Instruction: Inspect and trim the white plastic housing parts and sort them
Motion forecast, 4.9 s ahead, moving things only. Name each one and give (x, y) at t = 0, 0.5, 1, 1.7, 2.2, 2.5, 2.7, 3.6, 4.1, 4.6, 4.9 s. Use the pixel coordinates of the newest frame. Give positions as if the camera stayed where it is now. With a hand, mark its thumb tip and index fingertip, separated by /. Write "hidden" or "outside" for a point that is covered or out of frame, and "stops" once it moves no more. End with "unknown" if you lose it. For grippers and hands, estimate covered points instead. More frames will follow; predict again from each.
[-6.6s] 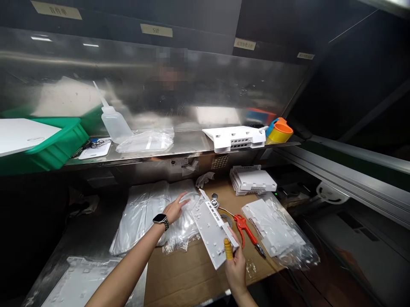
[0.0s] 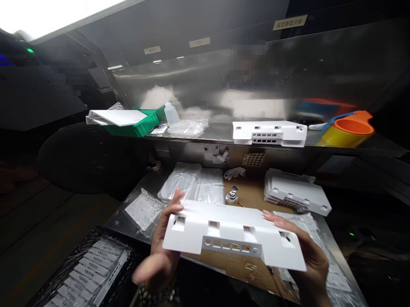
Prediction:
white plastic housing: (232, 236) (201, 228) (204, 229) (198, 219) (206, 226) (208, 228) (211, 228) (179, 240) (175, 219) (184, 217) (185, 215)
small white wipe: hidden hidden hidden hidden hidden hidden hidden (237, 219) (216, 217) (179, 256) (203, 236)
left hand: (151, 251)/(177, 205) (167, 219)/(176, 211) unknown
right hand: (278, 242)/(275, 226) (261, 239)/(254, 226) (258, 244)/(269, 234) (259, 237)/(253, 220) (257, 236)/(249, 220) (253, 234)/(246, 224) (253, 235)/(245, 225) (235, 217)/(234, 216) (221, 226)/(212, 216) (177, 262)/(170, 257) (207, 241)/(200, 236)

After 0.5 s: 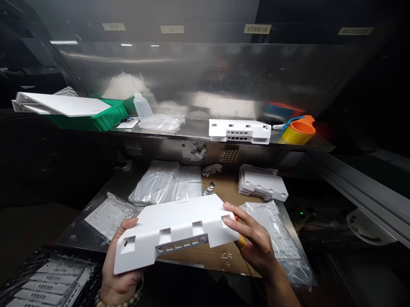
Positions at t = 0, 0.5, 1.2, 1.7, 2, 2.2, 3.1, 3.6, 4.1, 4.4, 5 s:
white plastic housing: (176, 229) (179, 229) (172, 220) (182, 225) (184, 228) (188, 227) (155, 244) (148, 223) (158, 219) (160, 217) (151, 229)
small white wipe: hidden hidden hidden hidden hidden hidden (215, 214) (195, 214) (155, 261) (182, 236) (206, 220)
right hand: (234, 230)/(227, 219) (231, 235)/(240, 224) (232, 229)/(228, 213) (231, 228)/(224, 213) (229, 226)/(222, 217) (228, 227)/(221, 219) (213, 212)/(212, 211) (199, 223)/(189, 215) (149, 270)/(140, 266) (183, 241)/(175, 237) (213, 222)/(205, 218)

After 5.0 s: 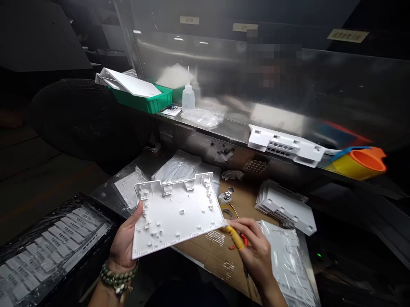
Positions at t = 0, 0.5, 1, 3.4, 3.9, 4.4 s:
white plastic housing: (177, 214) (179, 238) (178, 243) (83, 295) (82, 260) hidden
red air blow gun: (241, 240) (241, 240) (241, 240) (169, 282) (176, 290) (241, 239)
small white wipe: (224, 223) (225, 198) (229, 205) (224, 217) stops
left hand: (139, 201)/(169, 193) (143, 218)/(151, 201) (157, 227)/(163, 210) outside (81, 286)/(80, 281) unknown
right hand: (234, 229)/(227, 222) (237, 206)/(232, 199) (233, 215)/(228, 207) (159, 306)/(172, 299) outside/(180, 303) (242, 235)/(247, 232)

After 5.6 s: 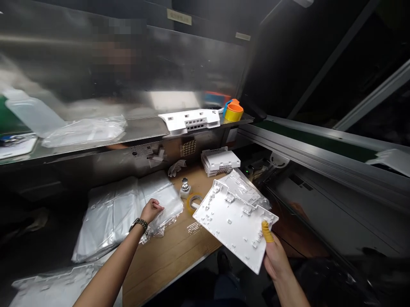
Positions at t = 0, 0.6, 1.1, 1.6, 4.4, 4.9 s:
white plastic housing: (234, 222) (183, 211) (186, 209) (179, 212) hidden hidden
white plastic housing: (392, 159) (392, 159) (392, 159) (392, 159) outside (260, 163)
clear plastic bag: (160, 200) (161, 203) (159, 209) (159, 210) hidden hidden
left hand: (163, 204)/(162, 203) (162, 206)/(163, 204) (158, 201)/(161, 206) (160, 196)/(169, 182) unknown
right hand: (259, 224)/(251, 223) (190, 215)/(189, 209) (195, 220)/(191, 212) (188, 227)/(184, 217) (406, 128)/(404, 127) (283, 167)/(274, 161)

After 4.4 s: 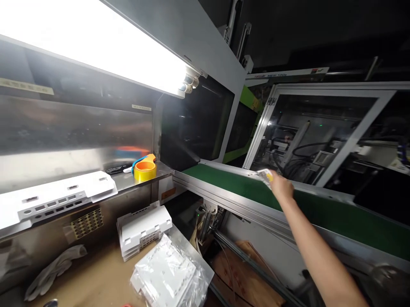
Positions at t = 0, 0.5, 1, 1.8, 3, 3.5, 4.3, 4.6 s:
white plastic housing: (263, 176) outside hidden hidden hidden hidden hidden hidden
right hand: (266, 175)/(266, 174) (165, 263)/(158, 252) outside outside outside outside outside outside

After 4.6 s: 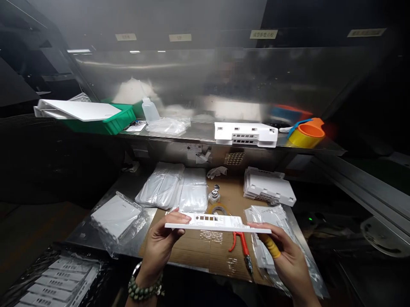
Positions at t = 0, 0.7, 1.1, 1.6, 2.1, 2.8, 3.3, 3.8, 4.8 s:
white plastic housing: (217, 223) (150, 229) (157, 224) (158, 220) (165, 214) (167, 218) (165, 222) (163, 232) (145, 225)
small white wipe: hidden (215, 215) (215, 194) (213, 195) (169, 218) (175, 218) (181, 206) (186, 214) (130, 284)
left hand: (184, 228)/(185, 226) (143, 242)/(141, 238) (150, 242)/(148, 231) (150, 241)/(147, 229) (160, 237)/(166, 223) (164, 241)/(172, 228) (164, 243)/(170, 231) (160, 247)/(159, 231) (117, 223)/(146, 205)
right hand: (260, 238)/(255, 227) (213, 213)/(215, 210) (215, 195)/(217, 191) (212, 196)/(215, 194) (182, 218)/(175, 214) (185, 216)/(180, 215) (189, 210)/(185, 211) (190, 218)/(186, 217) (137, 283)/(129, 287)

